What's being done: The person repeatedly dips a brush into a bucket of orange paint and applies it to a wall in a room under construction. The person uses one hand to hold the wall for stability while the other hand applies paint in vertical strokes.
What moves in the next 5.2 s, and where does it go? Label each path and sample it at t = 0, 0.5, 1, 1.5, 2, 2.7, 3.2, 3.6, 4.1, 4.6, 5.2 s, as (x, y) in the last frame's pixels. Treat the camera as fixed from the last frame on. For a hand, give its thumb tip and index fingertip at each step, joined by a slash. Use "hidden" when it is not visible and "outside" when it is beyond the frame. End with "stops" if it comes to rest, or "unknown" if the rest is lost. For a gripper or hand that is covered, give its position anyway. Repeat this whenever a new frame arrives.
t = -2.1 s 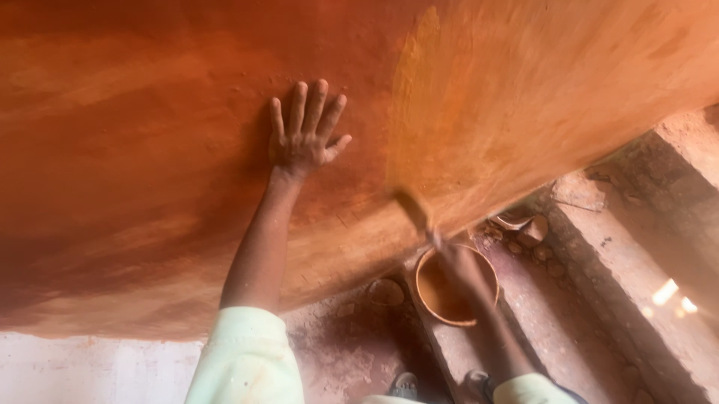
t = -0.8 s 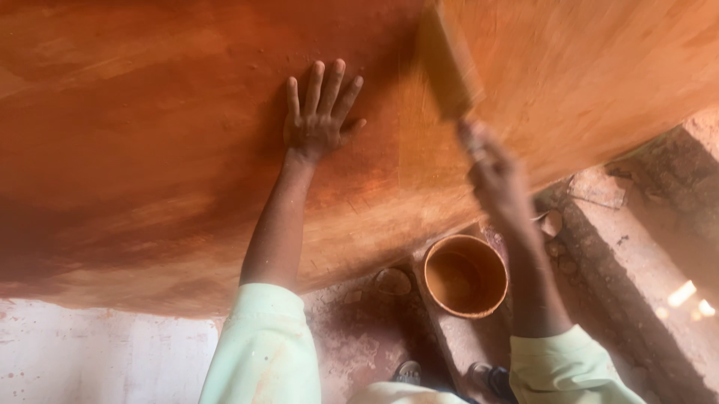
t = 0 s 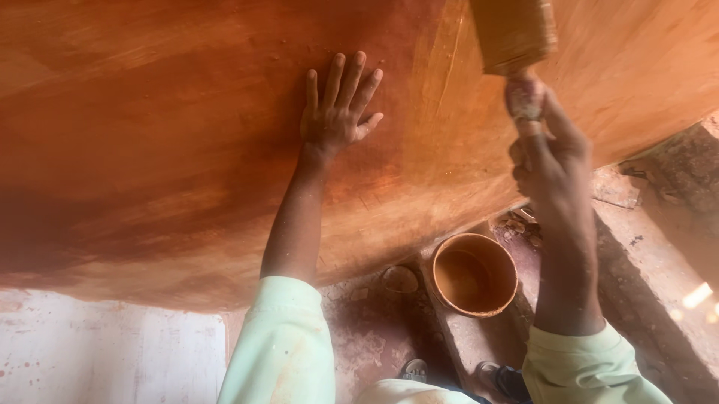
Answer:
wide paintbrush: (517, 50) (422, 234) (490, 75) (438, 203) (525, 79) (444, 161) (418, 180) (420, 181) (427, 138) (414, 173) (405, 200)
right hand: (519, 135)/(520, 102) (427, 241)/(426, 245) (512, 153)/(495, 148) (458, 220)/(452, 235) (544, 153)/(522, 149) (465, 198)/(455, 187) (437, 211)/(428, 203) (443, 220)/(439, 200) (448, 191)/(439, 181) (437, 215)/(431, 195) (424, 235)/(422, 222)

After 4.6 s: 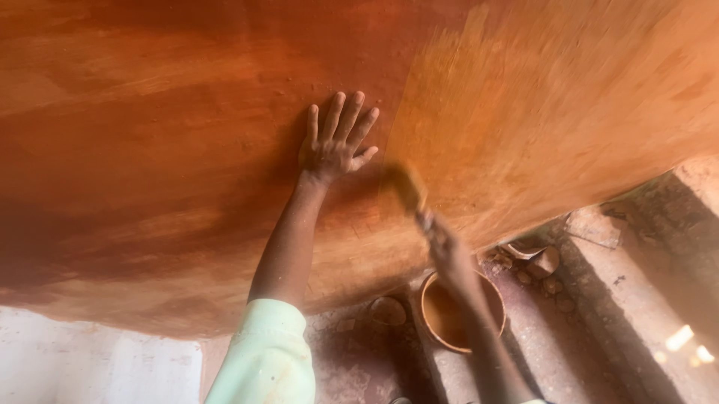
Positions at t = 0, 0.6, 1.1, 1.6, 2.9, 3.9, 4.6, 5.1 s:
wide paintbrush: (413, 196) (402, 222) (443, 161) (430, 219) (431, 235) (424, 235) (441, 192) (442, 208)
right hand: (434, 237)/(429, 218) (420, 257)/(419, 243) (473, 216)/(466, 202) (443, 241)/(433, 256) (443, 251)/(441, 268) (439, 256)/(430, 262) (454, 225)/(445, 235) (460, 249)/(456, 237)

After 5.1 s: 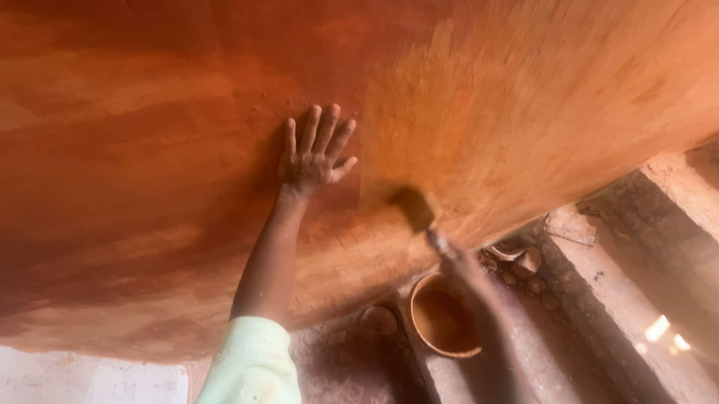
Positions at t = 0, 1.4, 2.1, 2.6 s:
wide paintbrush: (421, 215) (463, 171) (469, 144) (421, 245)
right hand: (441, 254)/(437, 243) (481, 206)/(475, 200) (489, 208)/(480, 187) (433, 267)/(434, 265)

